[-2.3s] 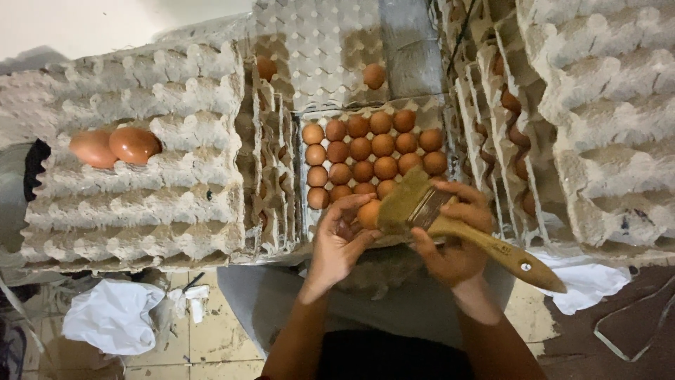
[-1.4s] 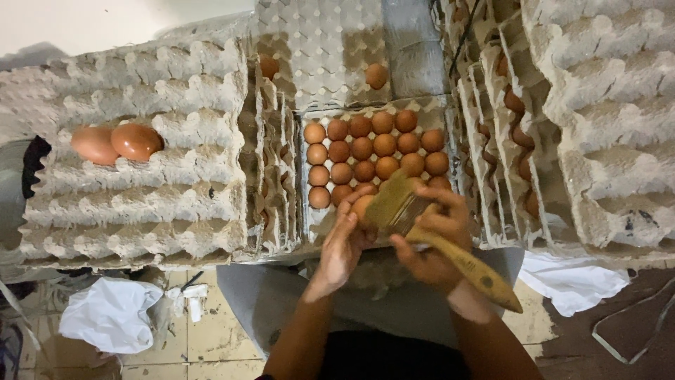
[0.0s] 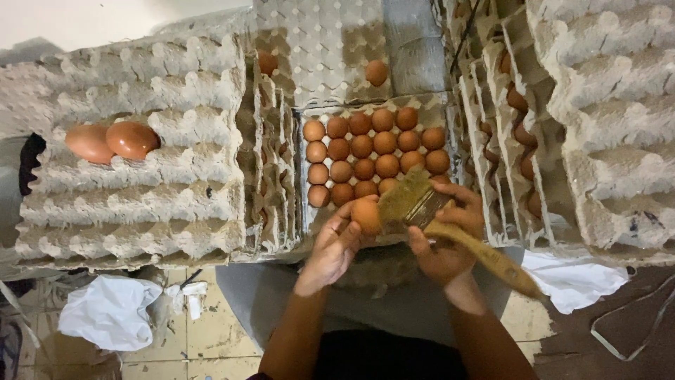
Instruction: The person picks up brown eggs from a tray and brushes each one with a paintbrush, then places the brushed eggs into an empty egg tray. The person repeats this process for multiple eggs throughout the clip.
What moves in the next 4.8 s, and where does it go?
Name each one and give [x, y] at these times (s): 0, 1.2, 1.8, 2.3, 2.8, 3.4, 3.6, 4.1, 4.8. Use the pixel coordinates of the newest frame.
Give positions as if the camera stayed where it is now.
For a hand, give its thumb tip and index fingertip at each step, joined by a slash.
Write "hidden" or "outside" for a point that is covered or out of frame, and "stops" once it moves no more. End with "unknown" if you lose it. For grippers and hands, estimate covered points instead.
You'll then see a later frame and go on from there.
wooden-handled paintbrush: [448, 229] [449, 213] [444, 217] [445, 219] [436, 219] [449, 245] [451, 244] [443, 230] [437, 228]
brown egg: [366, 215] [365, 230] [52, 243] [78, 194] [89, 204] stops
brown egg: hidden [390, 220] [390, 220] [390, 220] [390, 220] [390, 225] [376, 222] [362, 221] [364, 231]
left hand: [360, 217]/[370, 194] [372, 248]/[362, 211] [87, 258]/[21, 236] [100, 200]/[70, 182] [362, 273]/[356, 252] [393, 240]/[391, 215] [382, 221]/[376, 199] [377, 236]/[359, 203] [376, 250]/[366, 216]
right hand: [411, 227]/[443, 219] [415, 210]/[443, 201] [414, 216]/[433, 206] [417, 219]/[434, 208] [408, 221]/[428, 206] [419, 248]/[446, 229] [419, 247]/[451, 230] [414, 235]/[441, 216] [404, 236]/[434, 213]

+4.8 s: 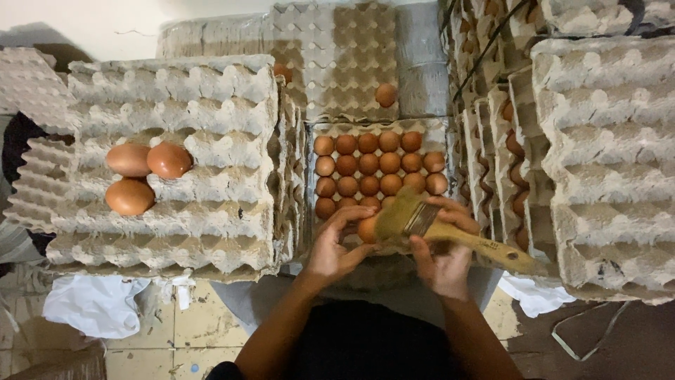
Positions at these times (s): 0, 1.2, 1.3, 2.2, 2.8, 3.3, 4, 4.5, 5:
wooden-handled paintbrush: [445, 230] [415, 253] [412, 258] [433, 244] [434, 252] [457, 254] [455, 212] [450, 217] [450, 223]
brown egg: [369, 228] [366, 212] [365, 212] [371, 214] [370, 216] [377, 218] [382, 264] [171, 221] [173, 196]
left hand: [380, 247]/[372, 213] [356, 209]/[368, 196] [353, 209]/[367, 195] [358, 207]/[376, 193] [364, 216]/[381, 195] [381, 235]/[378, 199] [386, 289]/[376, 246] [191, 231]/[138, 225] [185, 206]/[153, 182]
right hand: [411, 236]/[444, 215] [378, 255]/[401, 258] [375, 260]/[400, 252] [402, 238]/[430, 240] [399, 248]/[426, 255] [415, 244]/[434, 260] [424, 212]/[446, 199] [422, 219]/[441, 206] [424, 225]/[441, 212]

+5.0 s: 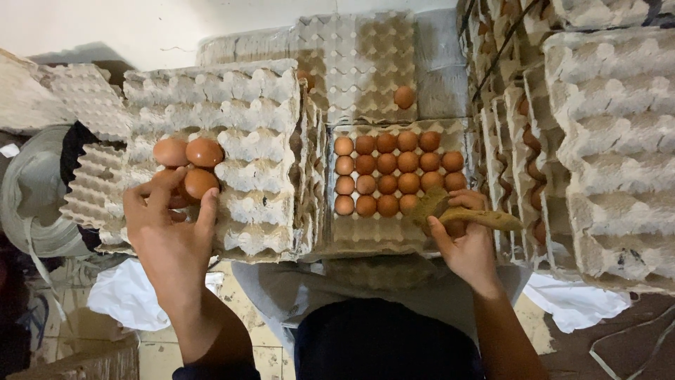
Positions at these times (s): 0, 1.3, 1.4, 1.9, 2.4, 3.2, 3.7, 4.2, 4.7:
wooden-handled paintbrush: [461, 214] [470, 221] [469, 222] [471, 220] [457, 235] [458, 204] [449, 225] [441, 239] [465, 220]
brown egg: [387, 206] [383, 189] [382, 184] [387, 194] [391, 201] [393, 203] [391, 199] [390, 199] [394, 208]
left hand: [210, 191]/[183, 168] [392, 202]/[381, 175] [391, 196]/[373, 169] [378, 191]/[378, 175] [392, 211]/[394, 184] [398, 216]/[397, 188] [382, 200]/[397, 185] [379, 191]/[399, 178] [383, 195]/[404, 189]
right hand: [435, 217]/[451, 204] [440, 221]/[466, 208] [436, 222]/[463, 208] [440, 220]/[467, 208] [412, 236]/[444, 223] [430, 198]/[456, 203] [412, 223]/[441, 211] [401, 239]/[429, 232] [432, 216]/[461, 209]

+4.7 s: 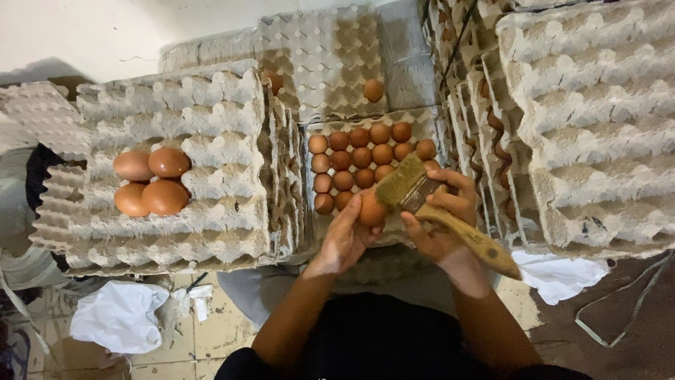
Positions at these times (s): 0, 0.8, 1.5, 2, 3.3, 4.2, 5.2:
wooden-handled paintbrush: [437, 214] [433, 224] [450, 183] [434, 197] [437, 206] [444, 218] [442, 213]
brown egg: [370, 208] [370, 197] [363, 227] [179, 260] [158, 225] stops
brown egg: hidden hidden [339, 202] [339, 202] [339, 202] [350, 199] [364, 208]
left hand: [357, 196]/[378, 188] [377, 210]/[371, 179] [373, 246]/[361, 205] [206, 275]/[150, 264] [168, 342]/[178, 326] [355, 213]/[348, 190] [371, 224]/[363, 192]
right hand: [404, 214]/[432, 205] [393, 225]/[419, 212] [420, 179]/[443, 175] [409, 200]/[426, 187] [411, 208]/[432, 193] [414, 221]/[436, 203] [404, 216]/[433, 203]

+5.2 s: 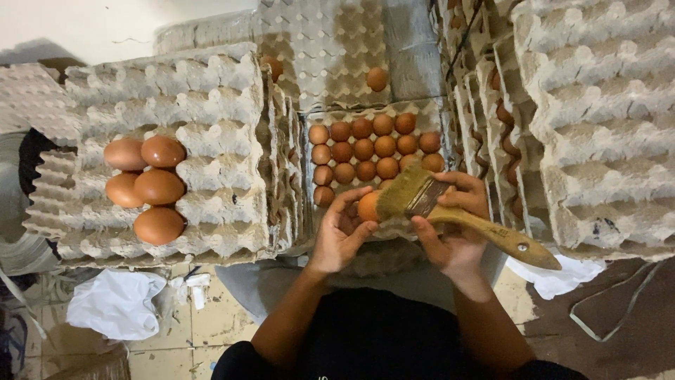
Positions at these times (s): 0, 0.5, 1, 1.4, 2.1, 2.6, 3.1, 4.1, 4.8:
wooden-handled paintbrush: [454, 215] [433, 221] [434, 225] [424, 222] [428, 221] [425, 227] [434, 215] [440, 212] [435, 228]
left hand: [377, 223]/[369, 189] [370, 224]/[368, 195] [355, 208]/[371, 179] [355, 200]/[369, 184] [354, 201]/[367, 182] [355, 205]/[367, 184] stops
right hand: [413, 218]/[444, 204] [391, 223]/[421, 209] [392, 229]/[424, 214] [388, 218]/[416, 208] [396, 222]/[423, 210] [385, 224]/[414, 217] [380, 215]/[403, 199] [393, 206]/[404, 193] [392, 222]/[396, 213]

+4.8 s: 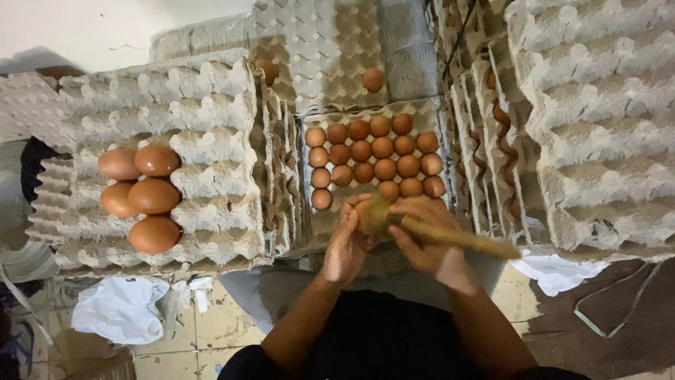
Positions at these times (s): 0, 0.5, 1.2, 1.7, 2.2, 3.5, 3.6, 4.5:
wooden-handled paintbrush: [432, 230] [428, 234] [447, 218] [442, 218] [444, 221] [433, 239] [428, 234] [423, 218]
brown egg: [364, 215] [365, 215] [53, 269] [108, 244] [115, 239] stops
brown egg: [322, 198] [322, 198] [322, 198] [322, 198] [322, 198] [365, 210] [364, 219] [360, 211]
left hand: [352, 211]/[368, 195] [357, 211]/[377, 195] [71, 287]/[10, 275] [116, 257]/[82, 243] [358, 276]/[356, 259] [362, 216]/[366, 192] [357, 216]/[372, 194] [351, 204]/[367, 188]
right hand: [389, 226]/[393, 216] [381, 235]/[383, 223] [408, 212]/[412, 202] [403, 215]/[406, 206] [408, 219]/[412, 211] [394, 233]/[394, 215] [391, 228]/[393, 210] [379, 218]/[390, 208]

